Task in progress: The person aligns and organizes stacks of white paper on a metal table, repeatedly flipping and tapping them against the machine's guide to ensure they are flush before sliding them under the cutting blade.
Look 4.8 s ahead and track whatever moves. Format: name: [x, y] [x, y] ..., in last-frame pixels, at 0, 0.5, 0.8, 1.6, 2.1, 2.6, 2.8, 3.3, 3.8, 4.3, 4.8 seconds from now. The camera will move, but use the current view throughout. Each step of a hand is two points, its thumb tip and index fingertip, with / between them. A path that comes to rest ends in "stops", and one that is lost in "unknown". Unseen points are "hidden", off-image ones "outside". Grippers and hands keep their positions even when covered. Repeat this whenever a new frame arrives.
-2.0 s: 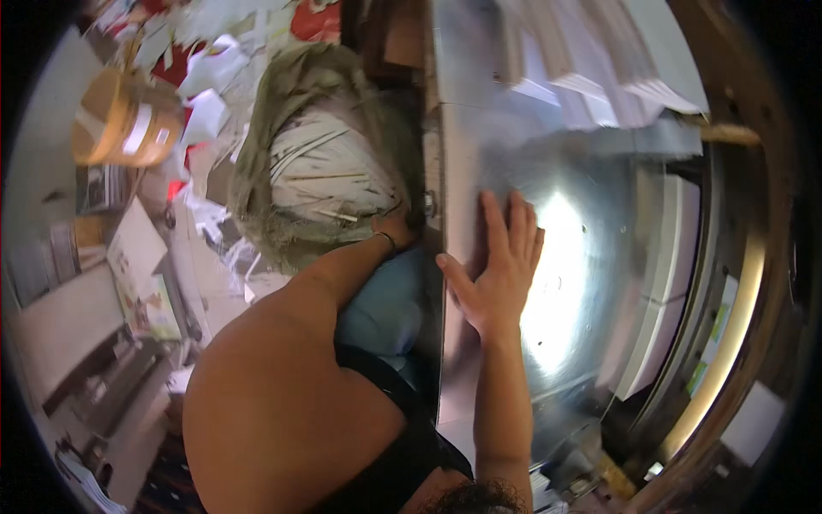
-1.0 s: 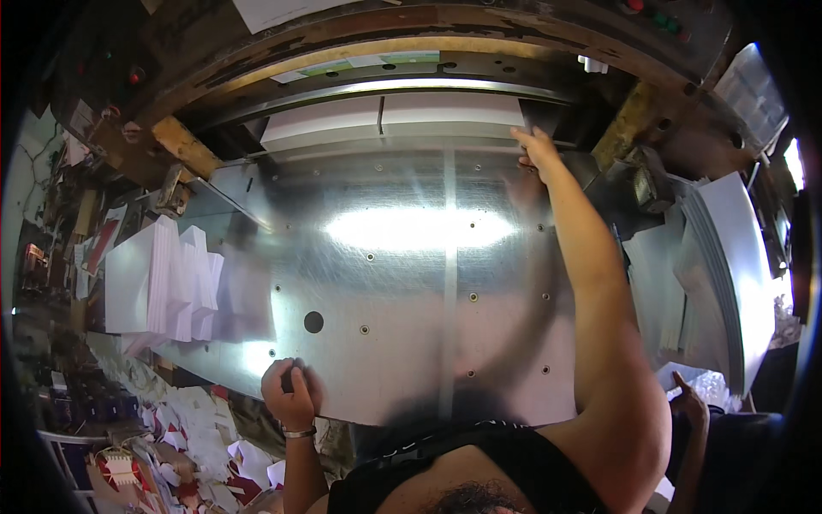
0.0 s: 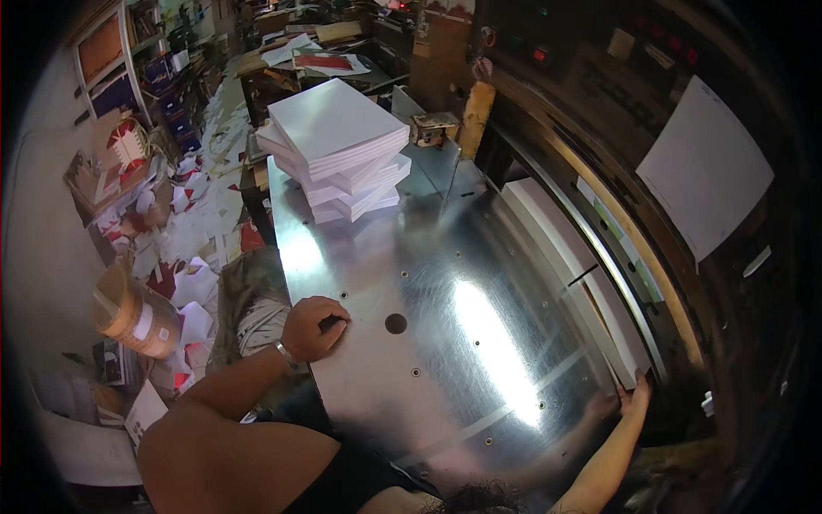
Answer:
stack of cut white paper: [611, 326] [597, 362] [531, 421] [406, 384] [383, 420] [351, 442] [348, 434] [349, 430] [399, 415] [373, 426] [460, 416]
left hand: [341, 321]/[344, 316] [352, 324]/[353, 319] [361, 331]/[361, 322] [443, 319]/[440, 260] [396, 391]/[409, 338] [353, 434]/[408, 393] [347, 437]/[391, 411] [350, 428]/[366, 418] [347, 408]/[356, 388] [335, 347]/[353, 316] [421, 304]/[437, 293]
right hand: [641, 366]/[639, 366] [604, 416]/[608, 411] [495, 509]/[526, 491] [489, 451]/[501, 423] [435, 495]/[502, 465] outside/[454, 502] [411, 506]/[436, 481] [380, 492]/[410, 445] [495, 495]/[525, 452] outside/[437, 497] [474, 497]/[523, 480]

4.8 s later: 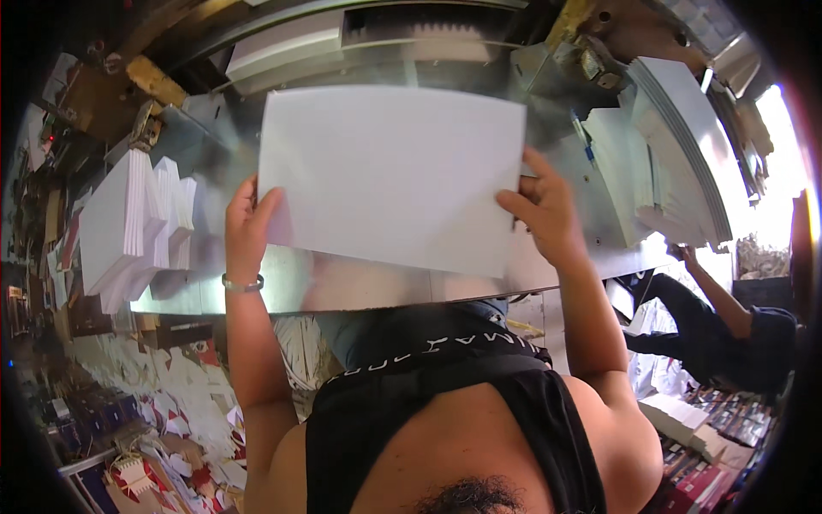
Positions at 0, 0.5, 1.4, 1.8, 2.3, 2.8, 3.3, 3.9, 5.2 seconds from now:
stack of cut white paper: [392, 177] [381, 199] [307, 260] [333, 220] [348, 203] [352, 204] [353, 205] [401, 185] [402, 180]
left hand: [276, 186]/[275, 168] [306, 245]/[287, 217] [260, 278]/[230, 272] [273, 266]/[248, 256] [283, 255]/[262, 242] [273, 256]/[260, 244] [279, 258]/[259, 245] [321, 249]/[305, 232] [315, 248]/[296, 225]
right hand: [498, 199]/[505, 149] [456, 185]/[468, 137] [346, 224]/[345, 171] [434, 213]/[435, 166] [435, 214]/[436, 153] [432, 214]/[455, 156] [438, 218]/[473, 164] [468, 209]/[474, 188] [480, 200]/[480, 179]

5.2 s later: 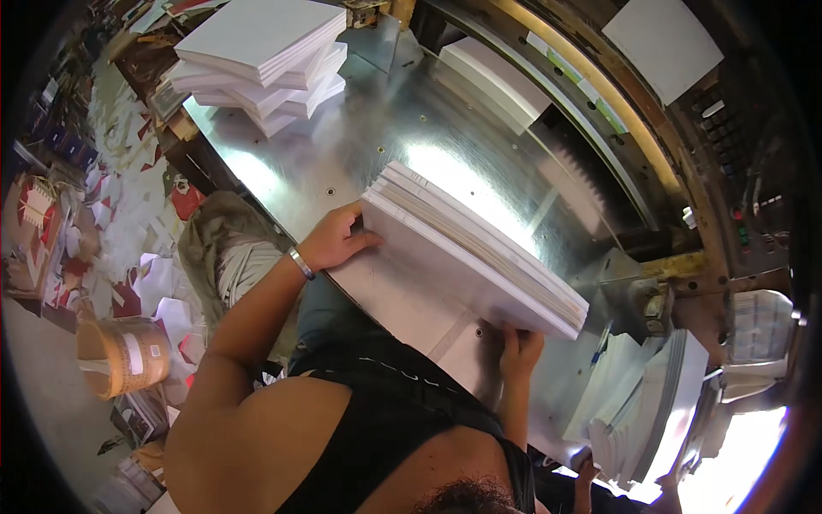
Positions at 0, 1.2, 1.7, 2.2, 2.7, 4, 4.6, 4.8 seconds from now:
stack of cut white paper: [469, 254] [252, 1] [263, 22] [252, 19] stops
stack of cut white paper: [495, 82] [495, 82] [495, 82] [495, 82] [492, 84] [479, 306] [496, 303] [461, 295]
left hand: [380, 238]/[383, 207] [185, 9]/[169, 13] [172, 40]/[178, 45] [240, 222]/[233, 210] [321, 232]/[320, 219] [504, 250]/[509, 223] [476, 302]/[496, 235] [461, 319]/[496, 246]
right hand: [506, 321]/[518, 307] outside [361, 24]/[367, 25] [531, 116]/[542, 131] [542, 109]/[536, 116] [480, 379]/[525, 351] [489, 379]/[528, 346] [466, 357]/[498, 337]

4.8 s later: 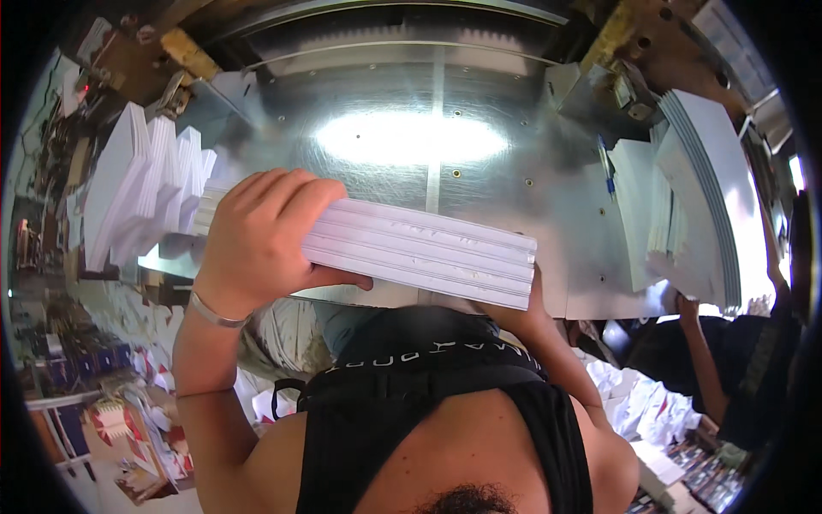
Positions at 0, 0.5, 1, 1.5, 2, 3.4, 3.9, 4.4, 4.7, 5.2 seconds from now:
stack of cut white paper: [372, 244] [354, 258] [328, 254] [321, 264] [281, 223] [375, 181] [359, 213] [291, 282] [293, 250] [360, 223]
left hand: [365, 273]/[331, 191] [351, 282]/[334, 218] [362, 281]/[354, 229] [365, 277]/[357, 258] [375, 272]/[365, 254] [317, 182]/[310, 150] [284, 270]/[232, 273] [258, 316]/[257, 303] [267, 304]/[239, 270] [298, 265]/[278, 236]
right hand: [460, 281]/[473, 241] [482, 301]/[466, 240] [457, 237]/[452, 215] [420, 263]/[403, 225] [425, 197]/[410, 156] [490, 178]/[490, 153] [439, 173]/[428, 137] [366, 219]/[352, 178] [421, 190]/[409, 159] [475, 219]/[477, 178]

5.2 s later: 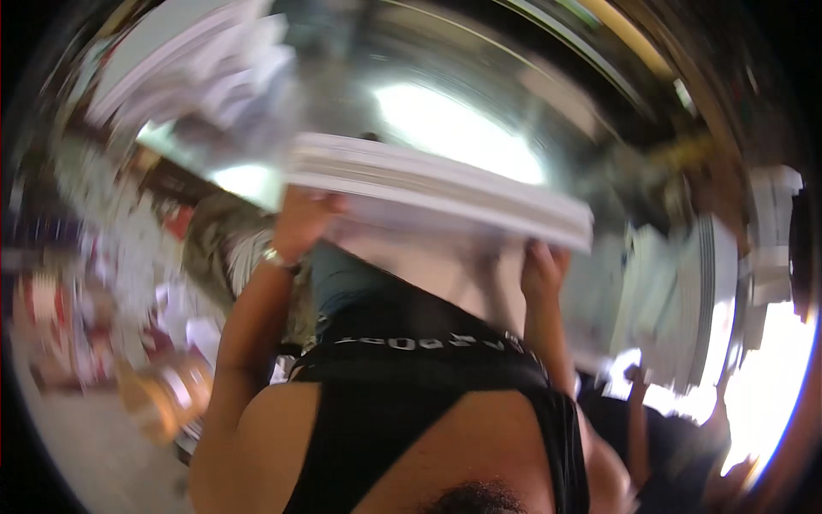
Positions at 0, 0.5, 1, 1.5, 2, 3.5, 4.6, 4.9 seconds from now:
stack of cut white paper: [437, 195] [424, 224] [416, 224] [448, 201] [361, 136] [166, 13] stops
stack of large white sheets: [710, 296] [710, 296] [710, 296] [710, 296] [710, 296] [710, 296] [710, 296] [734, 345]
left hand: [340, 205]/[333, 166] [295, 204]/[295, 179] [309, 225]/[310, 211] [343, 221]/[337, 185] [251, 188]/[229, 148] [123, 75]/[95, 69] [432, 248]/[450, 205] [471, 251]/[500, 215]
right hand: [533, 242]/[544, 207] [491, 259]/[538, 207] [493, 263]/[512, 228] [525, 249]/[537, 219] [486, 187]/[492, 159] [469, 225]/[494, 178] [675, 370]/[712, 384] [684, 373]/[704, 367]

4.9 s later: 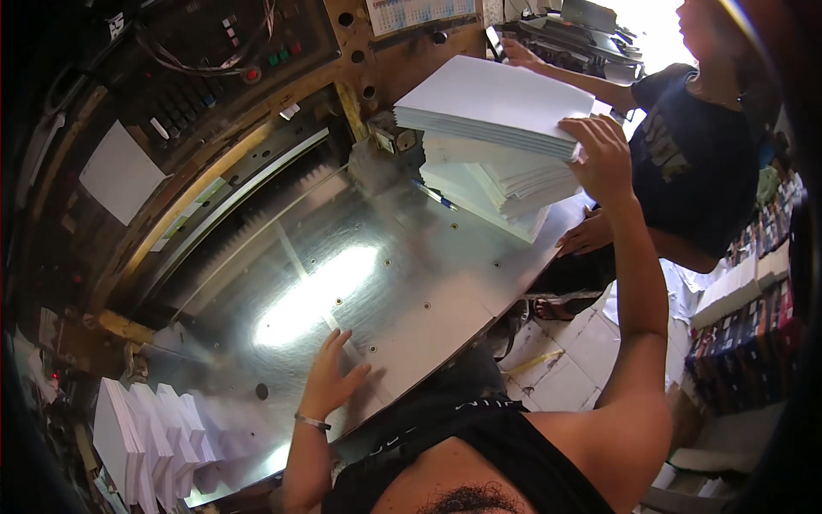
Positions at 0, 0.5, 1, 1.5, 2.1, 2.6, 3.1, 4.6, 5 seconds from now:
stack of large white sheets: [495, 105] [497, 166] [439, 250] [313, 340] [353, 351] [346, 329] [354, 339] [355, 322] [356, 316]
left hand: [368, 364]/[349, 328] [405, 136]/[461, 147] [364, 291]/[390, 269] [293, 386]/[236, 380] [337, 405]/[290, 375] [312, 396]/[287, 383] [317, 404]/[302, 392] [314, 399]/[297, 388] [309, 393]/[291, 383]
right hand: [572, 149]/[565, 123] [484, 248]/[481, 208] [534, 189]/[501, 200] [359, 333]/[312, 288] [432, 313]/[382, 233] [410, 315]/[409, 287] [417, 324]/[416, 300] [423, 318]/[423, 295] [430, 309]/[426, 273]

